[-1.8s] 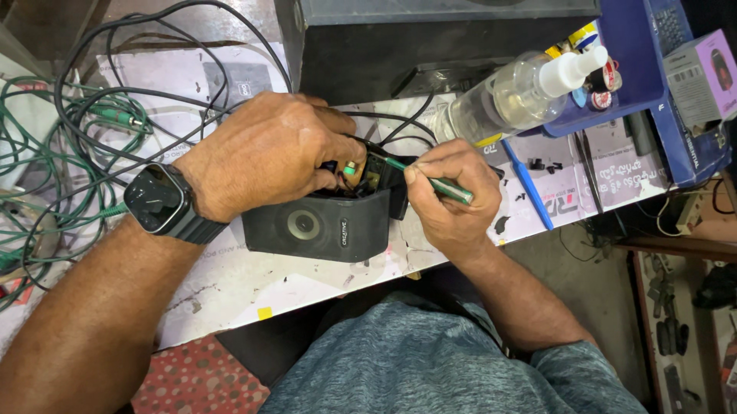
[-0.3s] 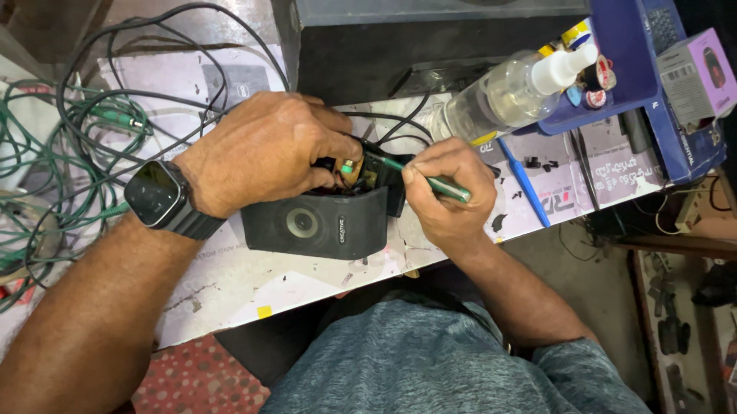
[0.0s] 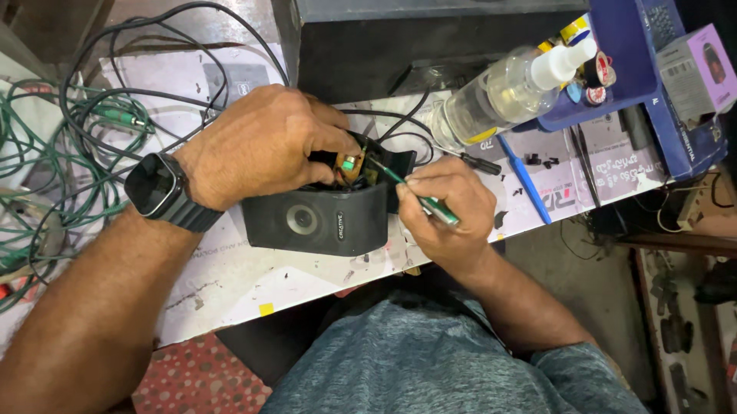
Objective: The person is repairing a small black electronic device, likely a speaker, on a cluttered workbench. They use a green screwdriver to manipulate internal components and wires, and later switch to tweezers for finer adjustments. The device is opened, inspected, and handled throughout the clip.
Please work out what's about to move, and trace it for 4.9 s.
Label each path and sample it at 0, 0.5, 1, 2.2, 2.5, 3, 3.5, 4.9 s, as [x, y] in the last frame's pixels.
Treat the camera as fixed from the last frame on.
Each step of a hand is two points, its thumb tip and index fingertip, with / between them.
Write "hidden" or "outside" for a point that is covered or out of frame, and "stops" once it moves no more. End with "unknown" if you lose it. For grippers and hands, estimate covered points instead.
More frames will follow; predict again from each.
small black speaker: [326, 201] [326, 202] [339, 197] [338, 196] [337, 200] [335, 203] [334, 202] [352, 172]
green screwdriver: [415, 192] [418, 195] [450, 162] [450, 159] [452, 160] [451, 159] [451, 161] [461, 212]
left hand: [333, 183]/[353, 155] [333, 183]/[353, 153] [342, 181]/[337, 149] [344, 181]/[338, 147] [340, 184]/[355, 157] [337, 183]/[354, 159] [338, 186]/[355, 160] [347, 155]/[347, 139]
right hand: [401, 186]/[419, 186] [406, 192]/[423, 189] [388, 240]/[429, 166] [396, 218]/[427, 172] [397, 215]/[428, 170] [398, 214]/[425, 169] [397, 219]/[426, 171] [389, 227]/[427, 225]

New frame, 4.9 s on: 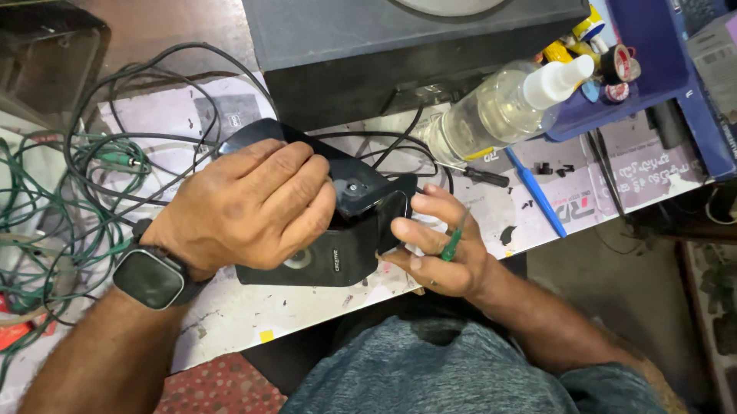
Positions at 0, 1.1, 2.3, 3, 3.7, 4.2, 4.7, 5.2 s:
small black speaker: [334, 207] [329, 203] [320, 201] [315, 202] [317, 239] [321, 255] [328, 231] [328, 218]
green screwdriver: [455, 238] [437, 248] [460, 201] [461, 186] [434, 189] [431, 181] [435, 180] [452, 184]
left hand: [324, 194]/[321, 180] [326, 203]/[317, 200] [317, 205]/[305, 201] [325, 202]/[317, 189] [308, 209]/[302, 199] [317, 225]/[302, 202] [341, 222]/[327, 226] [349, 210]/[330, 210]
right hand: [383, 253]/[417, 257] [392, 252]/[411, 267] [377, 257]/[427, 221] [388, 248]/[435, 209] [379, 245]/[416, 211] [392, 227]/[413, 210] [403, 213]/[418, 203] [380, 242]/[432, 207]

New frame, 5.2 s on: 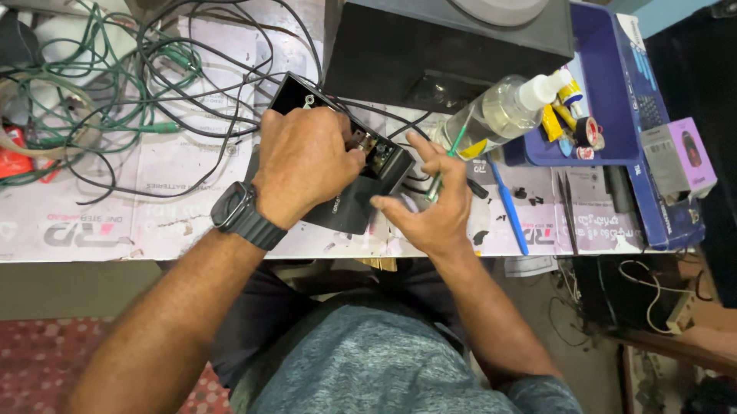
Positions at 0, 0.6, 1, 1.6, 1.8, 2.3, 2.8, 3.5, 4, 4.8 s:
small black speaker: [340, 155] [329, 148] [327, 145] [327, 145] [325, 145] [320, 145] [319, 145] [316, 147] stops
green screwdriver: [450, 155] [437, 149] [435, 149] [435, 151] [434, 155] [428, 153] [428, 156] [425, 159] [423, 162] [423, 167]
left hand: [359, 155]/[342, 152] [358, 145]/[337, 147] [358, 143]/[339, 148] [354, 141]/[340, 144] [352, 143]/[338, 143] [357, 138]/[334, 144] [353, 139]/[336, 145] [351, 138]/[332, 144] [351, 139]/[331, 147] [351, 141]/[328, 151]
right hand: [374, 196]/[430, 168] [366, 205]/[419, 155] [371, 201]/[416, 145] [372, 197]/[415, 147] [369, 202]/[413, 150] [362, 200]/[408, 147] [362, 197]/[407, 147] [357, 200]/[401, 147] [351, 201]/[401, 151] [348, 204]/[400, 153]

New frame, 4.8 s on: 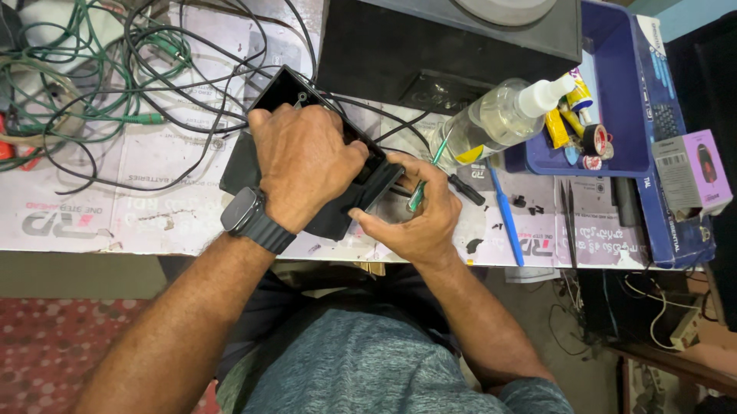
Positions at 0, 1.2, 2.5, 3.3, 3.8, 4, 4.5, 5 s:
small black speaker: [317, 153] [319, 137] [329, 140] [328, 143] [327, 144] [325, 151] stops
green screwdriver: [428, 175] [420, 204] [405, 257] [442, 209] [441, 208] [437, 203] [436, 203] [466, 209]
left hand: [357, 146]/[332, 156] [354, 159]/[343, 158] [351, 179]/[353, 161] [357, 185]/[355, 162] [357, 187]/[356, 167] [355, 190]/[352, 165] [351, 187]/[351, 166] [347, 182]/[350, 162]
right hand: [351, 210]/[405, 160] [343, 224]/[393, 205] [362, 258]/[382, 256] [350, 230]/[419, 214] [349, 230]/[416, 215] [352, 233]/[417, 209] [351, 229]/[416, 209] [384, 256]/[445, 219]

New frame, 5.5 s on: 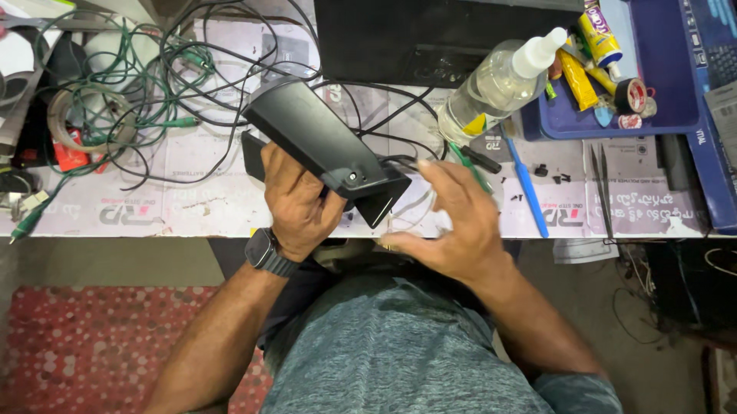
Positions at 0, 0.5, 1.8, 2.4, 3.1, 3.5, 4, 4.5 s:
right hand: [385, 241]/[423, 164] [364, 223]/[386, 163] [367, 218]/[392, 163] [364, 218]/[385, 164] [361, 216]/[385, 164] [362, 218]/[391, 162] [361, 217]/[369, 161] [362, 210]/[360, 139]

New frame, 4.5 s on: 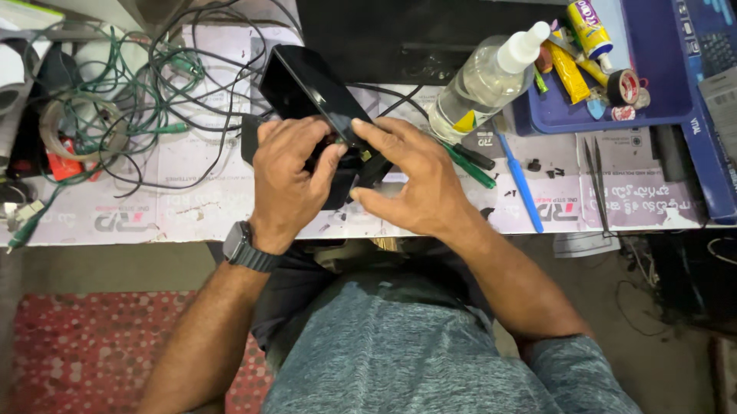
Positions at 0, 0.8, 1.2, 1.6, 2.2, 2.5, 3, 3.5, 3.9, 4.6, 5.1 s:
small black speaker: [317, 121] [300, 139] [308, 142] [309, 143] [319, 160] [322, 165] [323, 171] [319, 164] [317, 161] [312, 161] [310, 163]
left hand: [342, 147]/[334, 128] [317, 201]/[309, 172] [320, 195]/[307, 164] [309, 180]/[297, 157] [318, 145]/[323, 114] [324, 131]/[319, 113] [327, 157]/[326, 135] [318, 147]/[325, 128] [317, 151]/[325, 130] [321, 146]/[335, 120] [324, 151]/[337, 126]
right hand: [359, 196]/[357, 122] [360, 194]/[354, 129] [369, 184]/[366, 130] [379, 183]/[374, 134] [384, 170]/[376, 128] [392, 170]/[380, 128] [387, 171]/[373, 126] [388, 161]/[369, 125] [383, 160]/[368, 120] [525, 159]/[532, 137] [548, 189]/[556, 178]

